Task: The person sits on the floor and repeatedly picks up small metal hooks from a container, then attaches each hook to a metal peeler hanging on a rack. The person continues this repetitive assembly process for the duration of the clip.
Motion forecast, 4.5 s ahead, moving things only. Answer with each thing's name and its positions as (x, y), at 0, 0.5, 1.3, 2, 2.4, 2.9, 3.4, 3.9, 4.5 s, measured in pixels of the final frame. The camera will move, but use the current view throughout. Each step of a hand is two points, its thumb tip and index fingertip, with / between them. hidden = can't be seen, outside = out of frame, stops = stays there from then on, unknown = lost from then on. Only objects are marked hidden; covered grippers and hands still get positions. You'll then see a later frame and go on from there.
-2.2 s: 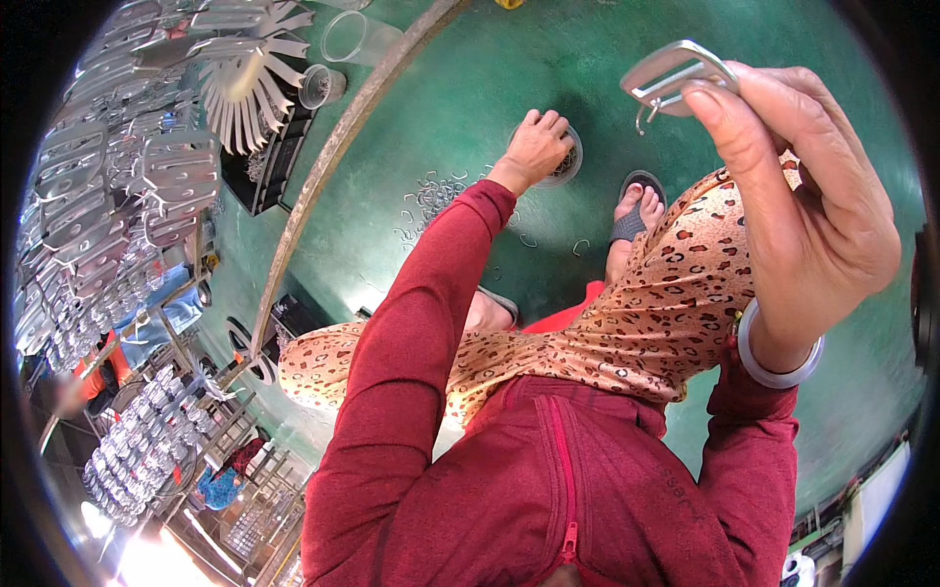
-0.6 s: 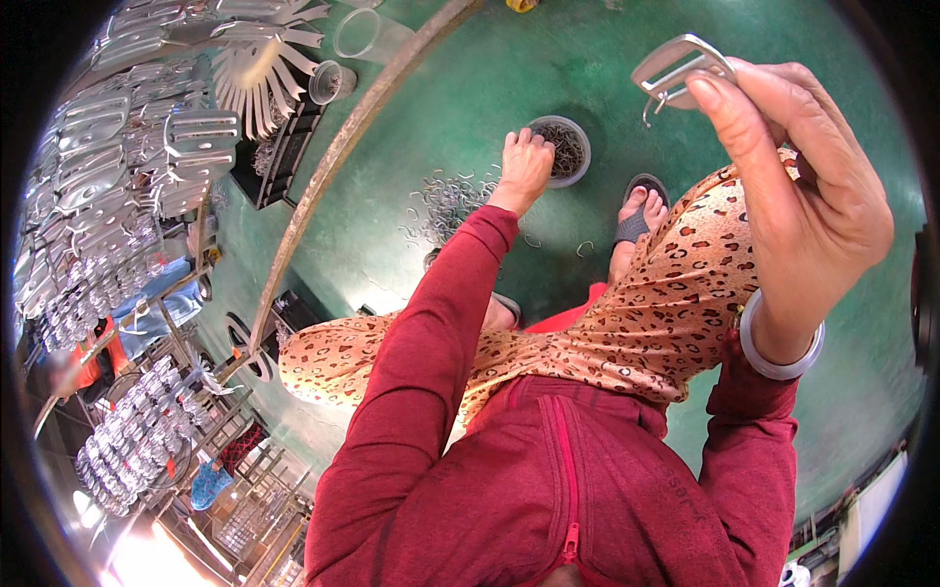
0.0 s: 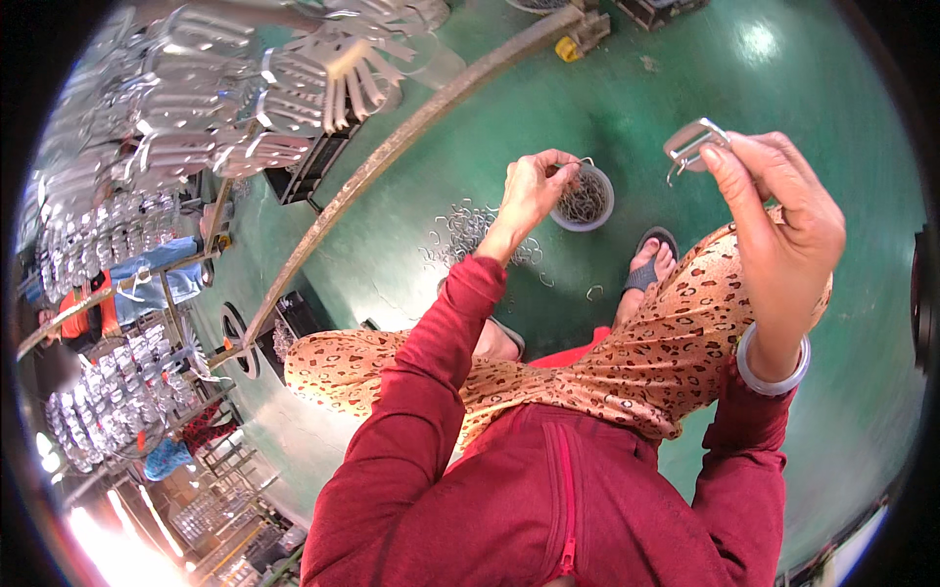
metal peeler frame: (695, 144) (586, 126) (397, 169) (294, 86) (355, 60) (406, 63) (435, 10) (410, 15) outside
small wire hook: (585, 161) (558, 85) (360, 95) (237, 36) (305, 22) hidden hidden hidden hidden
left hand: (574, 170)/(572, 167) (557, 140)/(555, 118) (379, 158)/(397, 144) (257, 88)/(274, 74) (308, 65)/(321, 53) (313, 60)/(324, 44) (444, 113)/(462, 91) (447, 68)/(467, 65) (338, 62)/(379, 36)
right hand: (715, 157)/(719, 141) (625, 123)/(620, 110) outside outside (272, 4)/outside (428, 101)/(447, 50) (442, 59)/(472, 35) (413, 44)/(445, 28) (361, 12)/outside

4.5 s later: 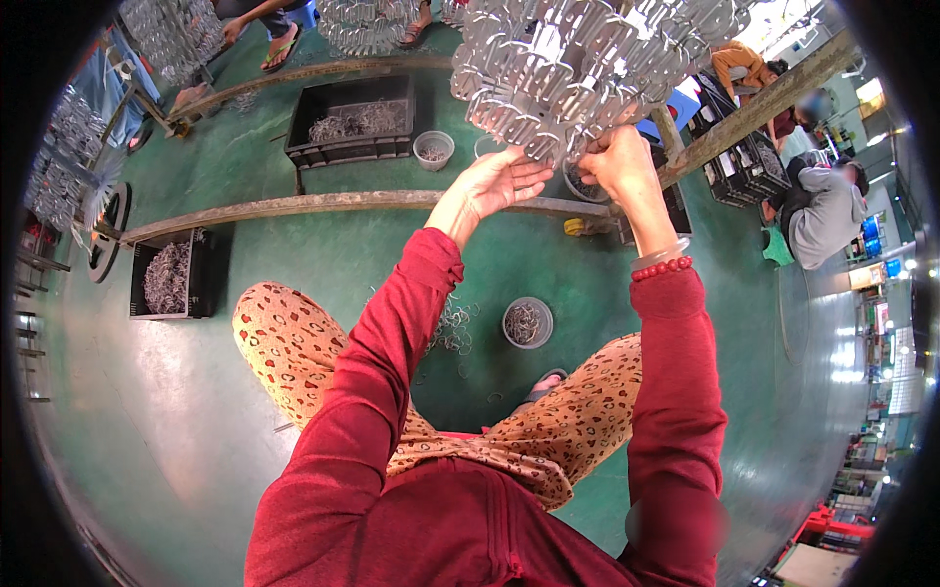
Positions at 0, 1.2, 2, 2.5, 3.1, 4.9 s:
metal peeler frame: (583, 144) (611, 175) (613, 170) (608, 172) (596, 161) hidden
left hand: (521, 147)/(538, 153) (564, 173)/(573, 175) (564, 172)/(570, 174) (562, 170)/(573, 176) (553, 169)/(559, 160) (491, 314)/(488, 309)
right hand: (582, 160)/(589, 162) (601, 163)/(612, 142) (607, 168)/(612, 157) (603, 163)/(609, 163) (617, 189)/(617, 180) (633, 181)/(635, 182)

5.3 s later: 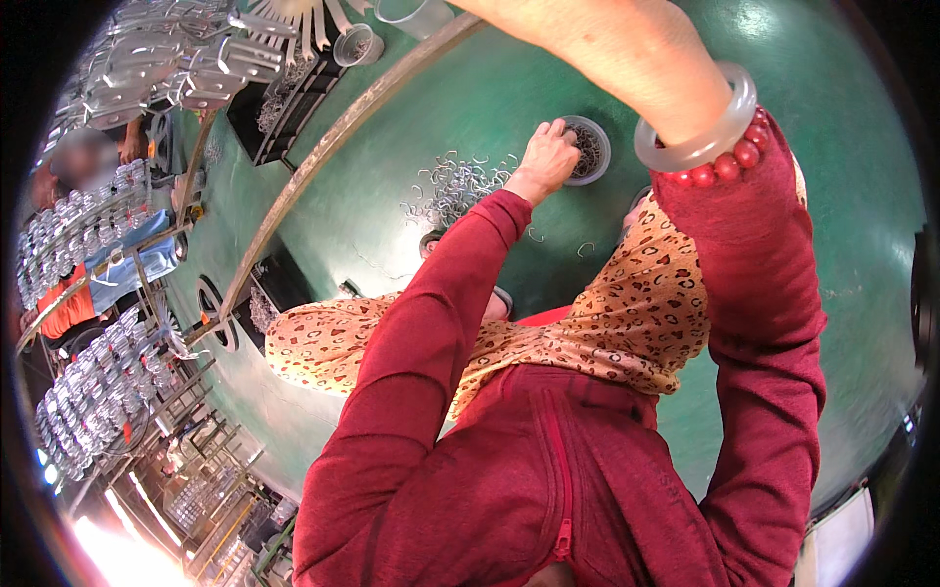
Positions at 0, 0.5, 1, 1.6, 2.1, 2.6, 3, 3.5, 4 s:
small wire hook: hidden hidden hidden (583, 110) outside outside outside outside outside
left hand: (569, 155)/(571, 155) (579, 150)/(585, 143) (568, 135)/(575, 127) (569, 119)/(574, 116) (493, 1)/outside outside (482, 12)/(508, 2) (472, 6)/outside (446, 9)/outside

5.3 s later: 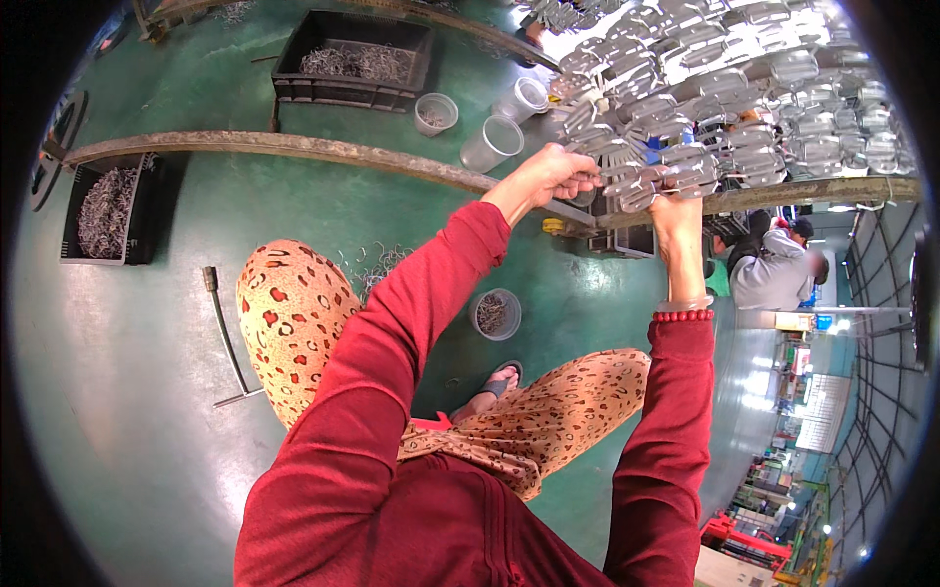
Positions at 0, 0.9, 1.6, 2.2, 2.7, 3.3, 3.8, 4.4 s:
metal peeler frame: (634, 192) (654, 206) (631, 214) hidden hidden hidden hidden hidden
metal peeler frame: hidden hidden hidden hidden (648, 227) (657, 269) (658, 317) (658, 352)
left hand: (594, 163)/(596, 172) (612, 186)/(609, 190) (593, 185)/(591, 177) (583, 275)/(580, 271) (653, 229)/(650, 215) (665, 263)/(658, 251) (592, 321)/(584, 315) (429, 365)/(422, 357)
right hand: (637, 184)/(644, 173) (651, 205)/(662, 191) (651, 219)/(659, 205) (628, 216)/(632, 214) (634, 237)/(649, 217) (672, 271)/(671, 261) (646, 313)/(649, 311) (653, 358)/(658, 352)

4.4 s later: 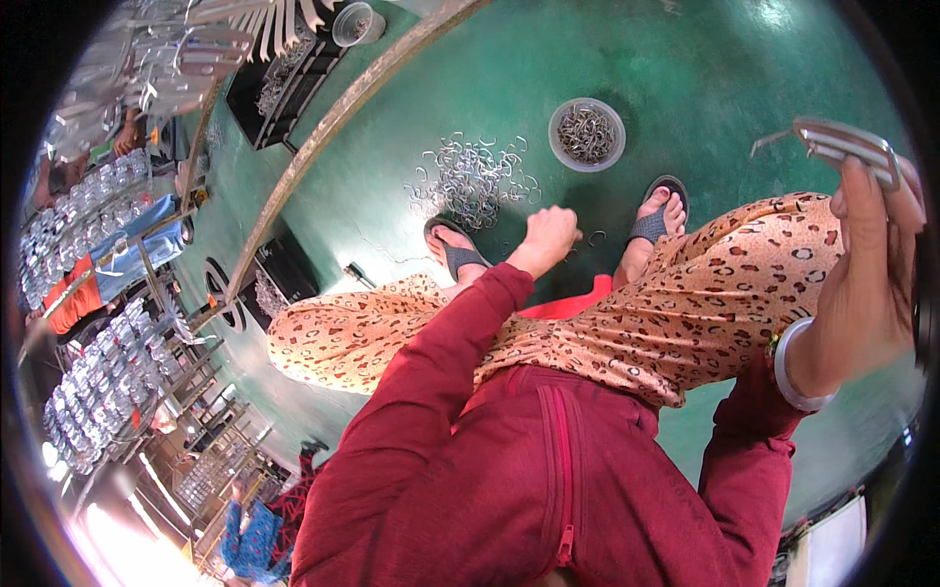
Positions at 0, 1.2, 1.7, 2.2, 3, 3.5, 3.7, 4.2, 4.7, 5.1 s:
metal peeler frame: (848, 150) (736, 78) (595, 85) (438, 126) (187, 35) (361, 21) outside outside outside outside
small wire hook: hidden (561, 30) outside outside hidden hidden hidden hidden hidden hidden
left hand: (576, 232)/(564, 225) (562, 61)/(561, 58) (544, 112)/(518, 76) (375, 121)/(381, 77) unknown
right hand: (841, 172)/(847, 152) (765, 100)/(759, 78) (642, 87)/(626, 58) (547, 100)/(546, 38) unknown

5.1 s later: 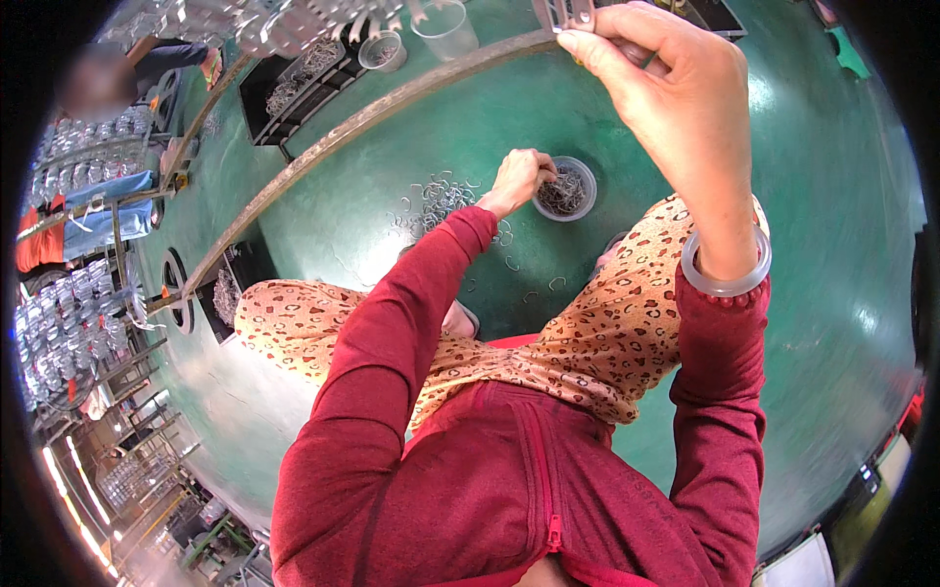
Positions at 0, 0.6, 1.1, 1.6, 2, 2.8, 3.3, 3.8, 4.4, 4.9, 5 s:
metal peeler frame: (564, 12) (553, 9) hidden hidden hidden (620, 28) (619, 32) outside outside outside outside
small wire hook: hidden hidden hidden hidden hidden (568, 82) (595, 58) (572, 40) hidden hidden hidden
left hand: (551, 177)/(551, 172) (558, 174)/(559, 175) (561, 189)/(568, 173) (574, 202)/(573, 199) (576, 183)/(576, 177) (557, 108)/(560, 90) (585, 67)/(590, 50) (566, 57)/(570, 52) (366, 20)/(436, 9) outside outside
right hand: (587, 33)/(613, 43) (567, 41)/(587, 36) (592, 41)/(622, 54) (603, 46)/(630, 60) (606, 33)/(629, 45) (619, 58)/(618, 53) (625, 59)/(613, 47) (575, 18)/(597, 18) outside outside outside

